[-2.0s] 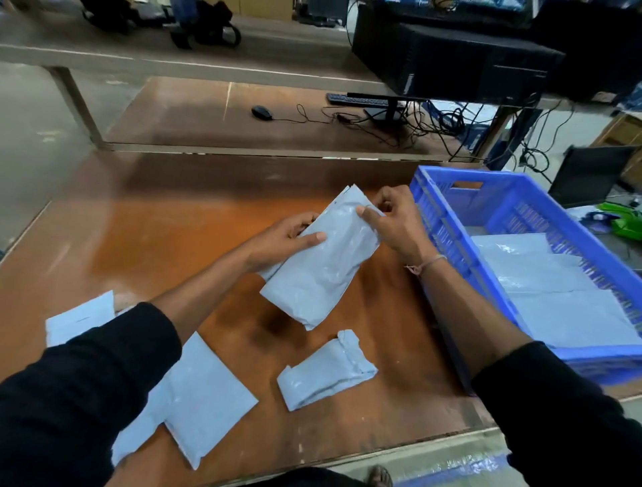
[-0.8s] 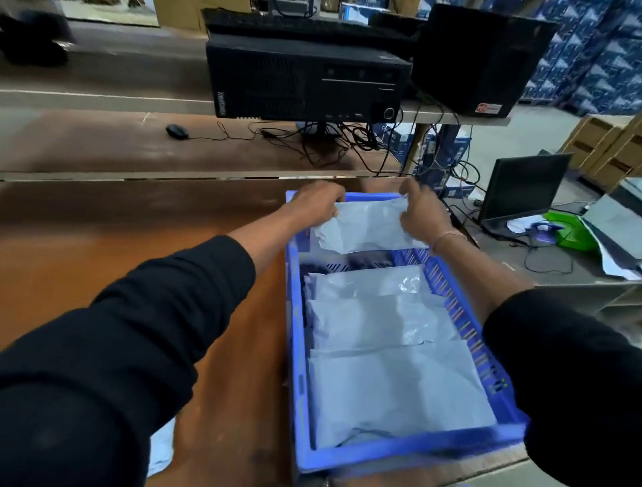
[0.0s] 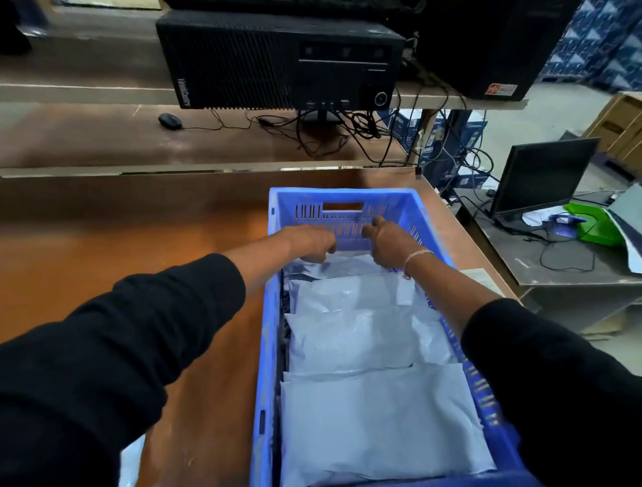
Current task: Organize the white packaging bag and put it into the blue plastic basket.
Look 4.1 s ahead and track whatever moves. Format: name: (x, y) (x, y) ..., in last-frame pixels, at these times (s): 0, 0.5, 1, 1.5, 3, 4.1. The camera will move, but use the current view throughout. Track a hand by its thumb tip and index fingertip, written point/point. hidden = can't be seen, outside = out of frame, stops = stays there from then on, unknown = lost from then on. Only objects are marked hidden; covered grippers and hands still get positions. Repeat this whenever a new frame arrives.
left hand: (319, 257)/(331, 250) (317, 269)/(314, 264) (307, 269)/(329, 258) (321, 245)/(332, 232) outside outside
right hand: (378, 248)/(366, 234) (373, 269)/(363, 267) (376, 262)/(361, 259) (375, 240)/(361, 234) outside outside

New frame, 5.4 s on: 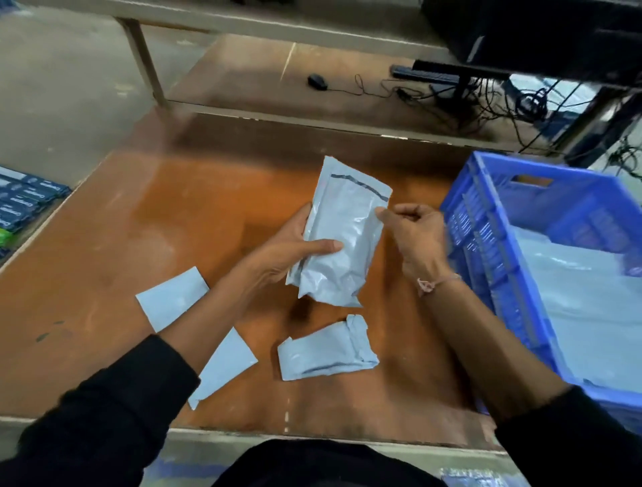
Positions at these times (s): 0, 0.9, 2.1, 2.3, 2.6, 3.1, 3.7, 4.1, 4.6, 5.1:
bunch of white packaging bags with black strip: (341, 231) (580, 178) (532, 229) (530, 230) (536, 229) stops
small folded white packaging bag: (328, 350) (328, 350) (328, 350) (328, 350) (328, 350) (328, 350) (328, 350) (331, 347) (260, 273) (161, 278)
flat white packaging bag: (219, 359) (219, 359) (219, 359) (219, 359) (219, 359) (219, 359) (219, 359) (219, 359) (219, 359) (199, 340)
left hand: (345, 241)/(335, 207) (554, 191)/(551, 153) (493, 225)/(496, 227) (495, 222)/(503, 223) (547, 192)/(548, 181) (410, 210)/(408, 210) (309, 336)/(305, 309) (314, 354)/(313, 326) (253, 280)/(245, 277) (161, 281)/(162, 286)
right hand: (379, 204)/(391, 209) (608, 163)/(624, 145) (569, 240)/(540, 227) (570, 237)/(537, 228) (576, 206)/(559, 198) (491, 202)/(477, 198) (343, 341)/(364, 315) (341, 334)/(359, 320) (296, 259)/(302, 264) (197, 339)/(228, 306)

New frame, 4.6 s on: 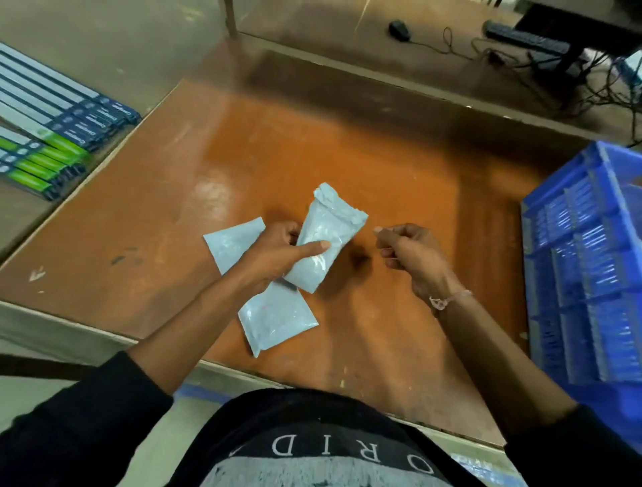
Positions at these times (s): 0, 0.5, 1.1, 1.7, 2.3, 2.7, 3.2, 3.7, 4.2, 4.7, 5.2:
small folded white packaging bag: (325, 236) (229, 223) (311, 208) (503, 164) outside outside outside outside (628, 221) (611, 232) (618, 233)
flat white packaging bag: (267, 299) (262, 293) (393, 205) outside outside outside outside stops
left hand: (331, 244)/(318, 238) (237, 228)/(235, 232) (325, 205)/(318, 206) (581, 172)/(539, 168) outside outside outside outside outside (620, 219)/(627, 212) (619, 220)/(637, 222)
right hand: (375, 230)/(380, 236) (262, 291)/(293, 265) (404, 208)/(408, 207) (616, 210)/(617, 219) outside outside outside outside outside outside outside

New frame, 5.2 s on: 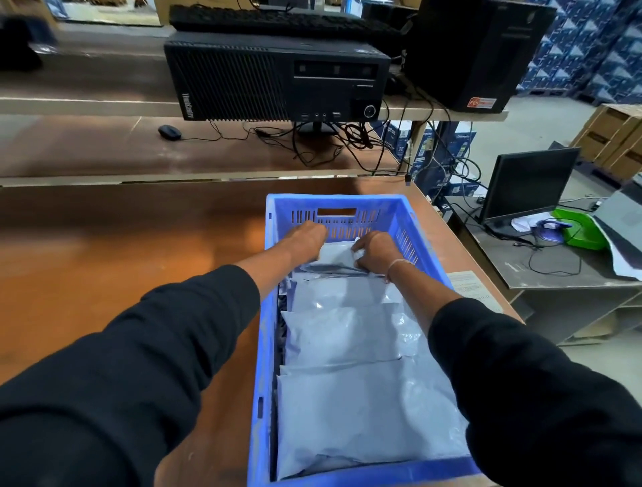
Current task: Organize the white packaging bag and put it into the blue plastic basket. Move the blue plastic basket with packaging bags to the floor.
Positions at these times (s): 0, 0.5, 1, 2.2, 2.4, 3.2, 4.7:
left hand: (310, 252)/(317, 250) (316, 237)/(309, 221) (296, 283)/(288, 261) (277, 309)/(277, 265) (282, 310)/(284, 264) (368, 369)/(384, 306) outside
right hand: (358, 262)/(356, 248) (390, 236)/(385, 219) (419, 284)/(425, 244) (469, 309)/(466, 259) (500, 321)/(492, 270) outside outside

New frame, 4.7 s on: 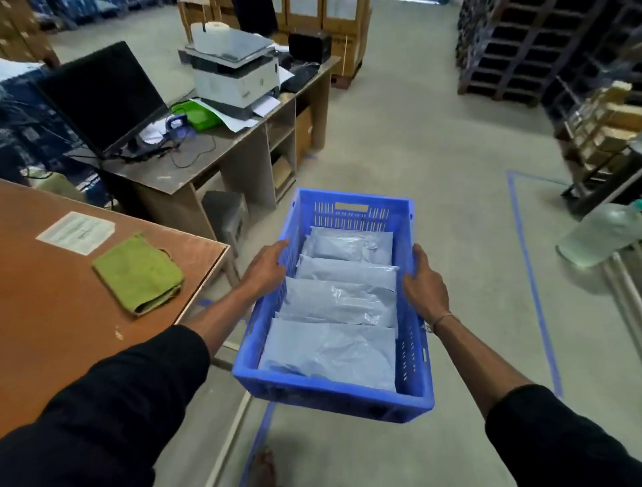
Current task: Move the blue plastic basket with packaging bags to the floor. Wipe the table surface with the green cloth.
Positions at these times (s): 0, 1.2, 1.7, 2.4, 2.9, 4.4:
left hand: (273, 270)/(283, 243) (300, 348)/(307, 331) (303, 350)/(311, 334) (309, 340)/(317, 324) (312, 339)/(314, 325) (93, 325)/(80, 296)
right hand: (407, 272)/(418, 246) (370, 363)/(377, 341) (367, 367)/(375, 346) (369, 356)/(377, 338) (369, 354)/(377, 341) (156, 265)/(162, 239)

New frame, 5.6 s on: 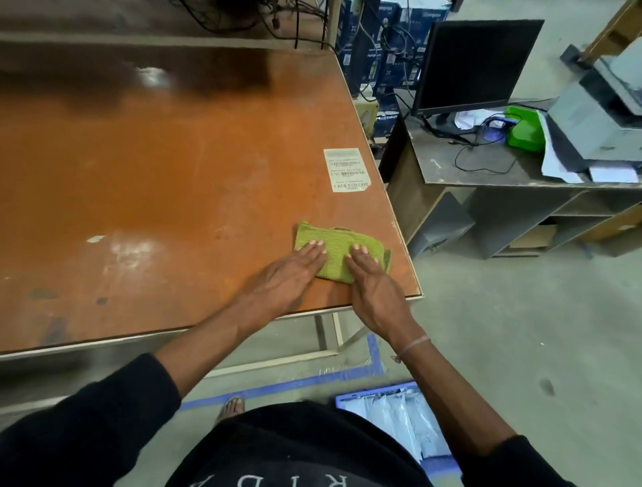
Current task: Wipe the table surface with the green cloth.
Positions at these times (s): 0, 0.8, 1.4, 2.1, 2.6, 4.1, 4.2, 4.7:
green cloth: (341, 251) (321, 226) (314, 255) (319, 261) (316, 254) (295, 180) (251, 181) (284, 149)
left hand: (305, 275)/(325, 251) (290, 237)/(308, 221) (273, 263)/(278, 248) (207, 277)/(210, 257) (196, 260)/(199, 240) (171, 223)/(174, 212) (172, 216)/(173, 207) (156, 191)/(151, 182)
right hand: (359, 281)/(349, 259) (334, 239)/(326, 228) (324, 269)/(308, 252) (305, 258)/(321, 231) (301, 248)/(321, 224) (275, 173)/(291, 156) (240, 186)/(239, 165) (267, 146)/(279, 131)

